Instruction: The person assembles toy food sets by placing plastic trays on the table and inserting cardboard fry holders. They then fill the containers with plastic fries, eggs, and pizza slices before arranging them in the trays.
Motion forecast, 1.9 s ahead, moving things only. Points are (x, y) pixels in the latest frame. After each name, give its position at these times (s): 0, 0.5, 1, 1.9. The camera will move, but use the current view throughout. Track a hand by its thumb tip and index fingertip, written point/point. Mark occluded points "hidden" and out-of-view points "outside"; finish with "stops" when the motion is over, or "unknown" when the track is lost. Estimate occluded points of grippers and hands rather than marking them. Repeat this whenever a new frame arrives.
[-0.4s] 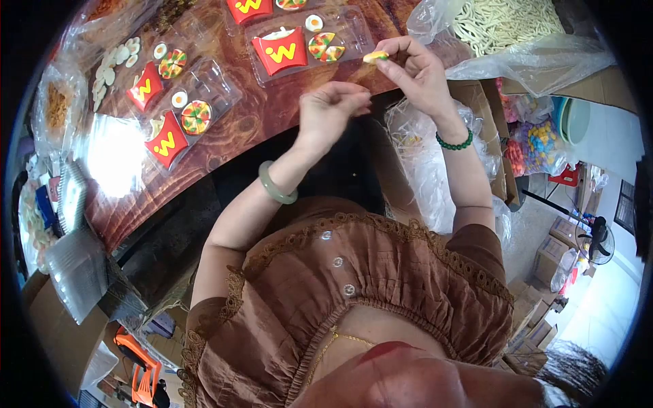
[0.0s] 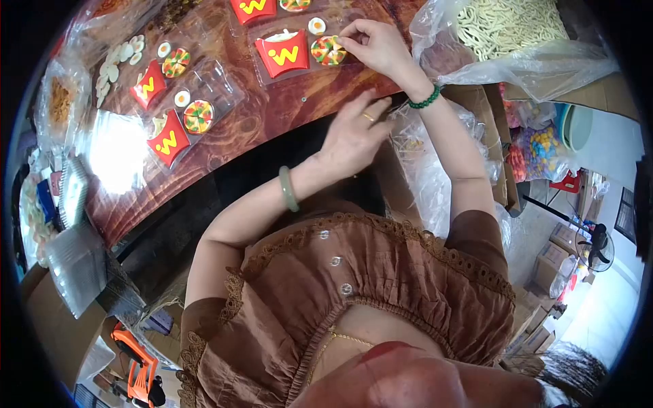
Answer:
left hand: (381, 135)/(392, 125) (320, 81)/(326, 74) (321, 83)/(331, 73) outside
right hand: (342, 45)/(348, 41) (338, 48)/(343, 42) (329, 55)/(325, 46) (331, 19)/(325, 7)

